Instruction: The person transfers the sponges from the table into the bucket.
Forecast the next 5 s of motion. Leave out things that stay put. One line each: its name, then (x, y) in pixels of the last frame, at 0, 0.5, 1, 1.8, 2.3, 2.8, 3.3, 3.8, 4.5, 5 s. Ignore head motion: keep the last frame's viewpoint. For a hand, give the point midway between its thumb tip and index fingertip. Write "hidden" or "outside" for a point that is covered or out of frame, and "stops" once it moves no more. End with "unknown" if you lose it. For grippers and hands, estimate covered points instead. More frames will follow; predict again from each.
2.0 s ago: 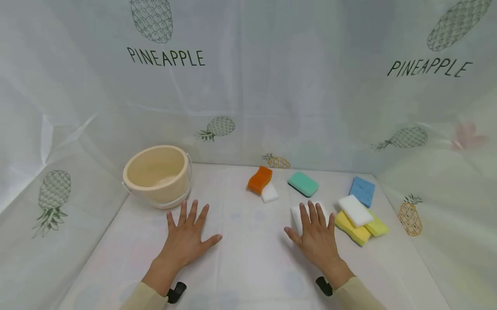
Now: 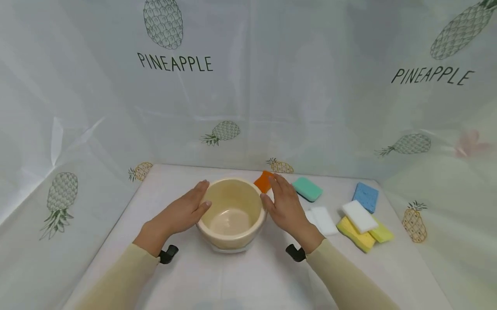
beige plastic bucket: (231, 214) (252, 227) (252, 232) stops
orange sponge: (263, 180) (263, 180) (263, 180) (263, 180) (263, 180) (263, 180) (262, 184) (276, 175) (292, 174) (285, 169)
left hand: (207, 193) (229, 205) (227, 210) (223, 212) stops
right hand: (267, 189) (275, 204) (278, 211) (278, 210) (283, 201) (277, 175) (268, 178) (287, 178) (305, 180) (299, 177)

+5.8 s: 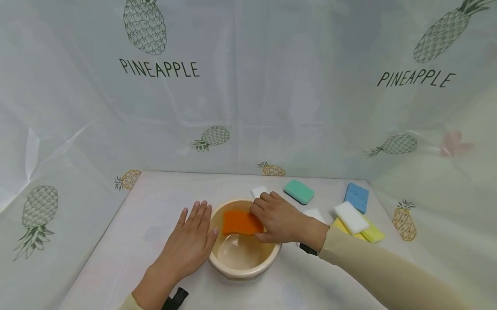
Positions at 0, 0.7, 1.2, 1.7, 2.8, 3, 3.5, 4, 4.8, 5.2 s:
orange sponge: (242, 223) (244, 250) stops
white sponge: (259, 192) (259, 192) (259, 192) (259, 192) (270, 197) (270, 197) (269, 194) (273, 181) (254, 201) (244, 218)
right hand: (253, 227) (253, 228) (268, 197) (282, 195) (283, 204) (282, 203) (280, 201) (285, 189) (268, 207) (258, 224)

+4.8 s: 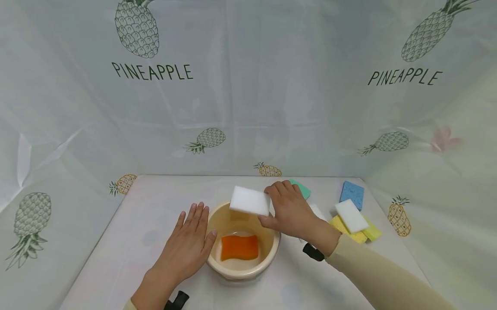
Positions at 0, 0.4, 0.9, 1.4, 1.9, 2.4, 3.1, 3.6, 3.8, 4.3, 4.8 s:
white sponge: (251, 201) (241, 219) (239, 226) (241, 239) stops
right hand: (264, 207) (255, 224) (252, 226) (254, 223) (294, 208) (318, 224) (314, 236) (312, 241) (311, 240) stops

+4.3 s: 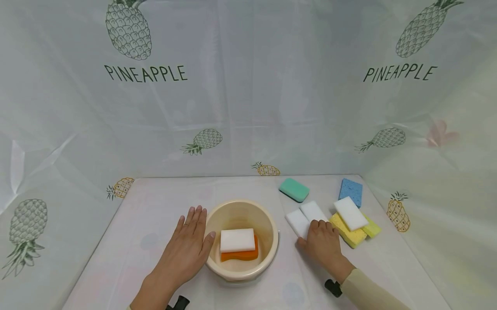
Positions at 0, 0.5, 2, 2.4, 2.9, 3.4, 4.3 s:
white sponge: (298, 223) (294, 225) (278, 192) (254, 201) (240, 216) (235, 222) (234, 237)
right hand: (310, 240) (307, 240) (293, 200) (268, 207) (252, 220) (247, 226) (264, 211)

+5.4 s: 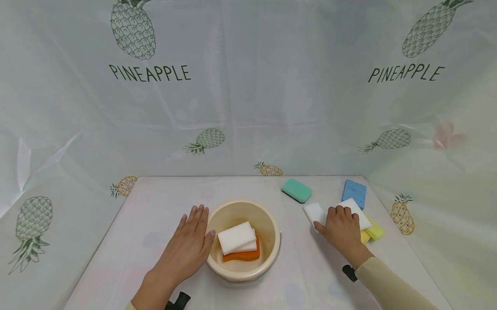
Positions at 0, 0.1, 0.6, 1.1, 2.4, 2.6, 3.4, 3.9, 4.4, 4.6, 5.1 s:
white sponge: (315, 214) (315, 214) (315, 214) (314, 215) (309, 213) (307, 205) (260, 197) (240, 222) (239, 233) stops
right hand: (329, 227) (328, 227) (327, 230) (326, 231) (322, 227) (320, 219) (273, 203) (249, 225) (244, 227) (246, 225) (269, 206)

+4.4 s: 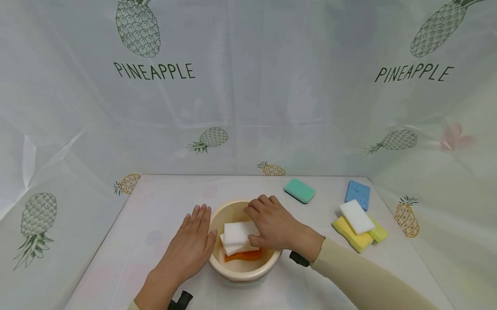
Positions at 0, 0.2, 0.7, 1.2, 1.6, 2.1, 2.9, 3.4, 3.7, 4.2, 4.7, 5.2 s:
white sponge: (357, 217) (357, 217) (357, 217) (357, 217) (357, 217) (357, 217) (343, 219) (343, 215) (326, 205) (281, 196) (250, 230) (245, 240)
yellow-green sponge: (379, 233) (379, 233) (379, 233) (379, 233) (379, 233) (379, 233) (357, 210) (357, 209) (365, 223) stops
right hand: (247, 226) (249, 225) (272, 206) (322, 195) (358, 194) (370, 204) (352, 228) (354, 225) (338, 213) (291, 202) (259, 234) (253, 244)

